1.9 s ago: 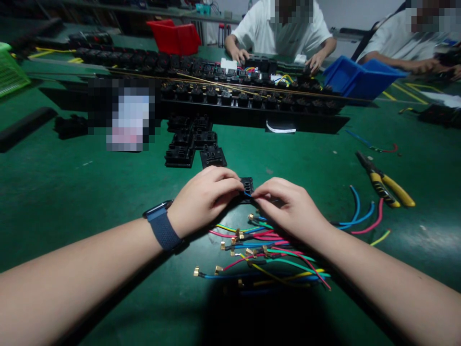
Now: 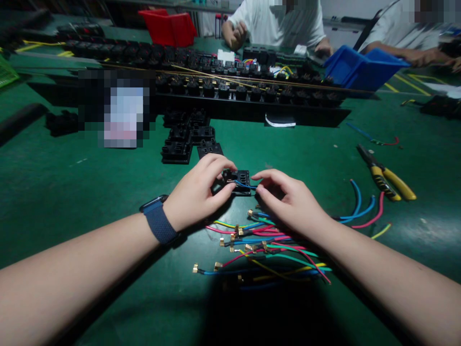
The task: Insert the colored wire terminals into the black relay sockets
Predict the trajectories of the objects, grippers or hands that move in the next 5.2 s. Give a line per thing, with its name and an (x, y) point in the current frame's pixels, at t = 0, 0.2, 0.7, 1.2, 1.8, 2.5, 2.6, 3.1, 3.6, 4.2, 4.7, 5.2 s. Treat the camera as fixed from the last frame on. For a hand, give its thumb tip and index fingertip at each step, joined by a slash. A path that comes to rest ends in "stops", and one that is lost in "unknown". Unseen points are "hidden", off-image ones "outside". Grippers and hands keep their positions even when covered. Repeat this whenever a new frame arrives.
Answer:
blue wire with brass terminal: (251, 187) (251, 188) (248, 196) (248, 197) (248, 196) (260, 205) stops
red wire with brass terminal: hidden hidden hidden hidden hidden (262, 230) (262, 230) (262, 230) (259, 231) (254, 228) (260, 213) (263, 200)
left hand: (233, 185)/(236, 172) (236, 186)/(238, 167) (240, 190)/(239, 176) (239, 191)/(240, 177) (238, 191)/(239, 176) (240, 193)/(239, 178) stops
right hand: (259, 189)/(251, 182) (259, 189)/(253, 186) (255, 197)/(253, 191) (254, 200)/(250, 193) (255, 199)/(249, 194) (291, 215)/(290, 218) (284, 215)/(286, 220) (268, 221)/(273, 222) (265, 222)/(272, 223) (261, 226)/(271, 234) (267, 215)/(263, 219) (269, 204)/(266, 209)

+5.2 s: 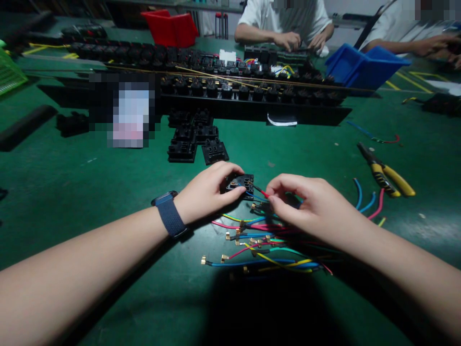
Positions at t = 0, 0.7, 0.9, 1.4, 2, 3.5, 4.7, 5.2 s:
red wire with brass terminal: (267, 195) (271, 182) (269, 180) (267, 181) (267, 181) (270, 175) (265, 183) (265, 185)
right hand: (273, 199)/(270, 204) (275, 187)/(274, 190) (274, 183)/(272, 185) (270, 183)/(271, 188) (268, 182)/(269, 184) (273, 181)/(271, 182) (270, 189)/(264, 188) (270, 191)/(264, 188)

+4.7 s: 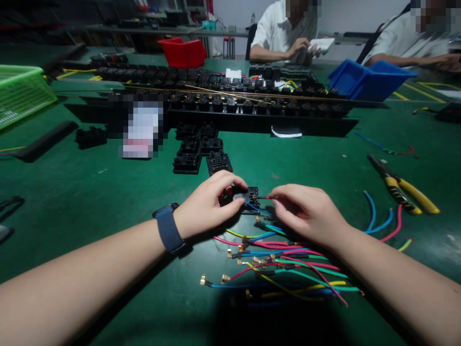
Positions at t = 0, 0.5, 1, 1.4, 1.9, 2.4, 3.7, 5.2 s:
left hand: (243, 200)/(247, 190) (245, 201)/(247, 191) (245, 201)/(248, 191) (245, 202)/(247, 192) (245, 203)/(247, 192) (245, 202)/(248, 192) (243, 204)/(252, 201) (244, 204)/(252, 200)
right hand: (274, 204)/(268, 202) (275, 205)/(269, 202) (274, 205)/(268, 201) (273, 204)/(267, 201) (274, 206)/(269, 204) (273, 207)/(268, 204) (273, 207)/(267, 204) (272, 213)/(260, 204)

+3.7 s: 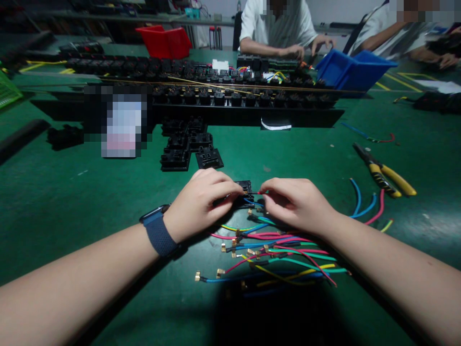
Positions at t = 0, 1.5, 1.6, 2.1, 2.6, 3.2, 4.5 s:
right hand: (265, 199)/(259, 197) (264, 205)/(252, 197) stops

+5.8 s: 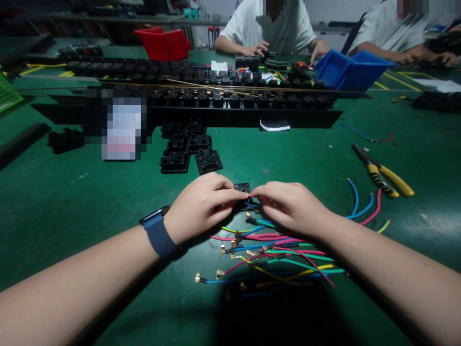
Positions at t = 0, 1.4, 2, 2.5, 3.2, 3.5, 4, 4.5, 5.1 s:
left hand: (234, 202)/(248, 196) (234, 201)/(245, 192) (230, 195)/(226, 197) (223, 187)/(221, 193) (229, 192)/(219, 197) stops
right hand: (263, 205)/(250, 199) (262, 206)/(252, 200) (263, 206)/(255, 203) (264, 207)/(255, 202) (263, 206)/(255, 201) (262, 206)/(254, 201) (258, 227)/(261, 214) (258, 221)/(260, 217) (259, 214)/(260, 215)

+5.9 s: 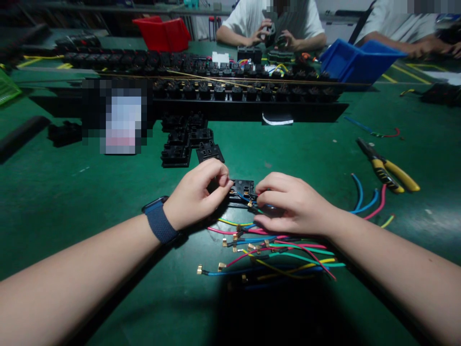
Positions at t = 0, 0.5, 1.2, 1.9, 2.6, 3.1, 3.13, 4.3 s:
green-yellow wire with brass terminal: (264, 212) (265, 212) (264, 212) (264, 212) (264, 212) (264, 211) (264, 211) (320, 193)
left hand: (230, 183)/(223, 188) (229, 183)/(223, 187) (228, 178)/(226, 178) (223, 172)/(221, 171) (220, 169)/(218, 169) (220, 174)/(218, 170) (220, 174)/(218, 170) (243, 198)/(241, 183)
right hand: (257, 218)/(258, 209) (258, 215)/(259, 211) (258, 215)/(260, 211) (257, 214)/(260, 212) (258, 213)/(259, 213) (257, 214)/(260, 213) (257, 214)/(260, 213) (268, 188)/(265, 187)

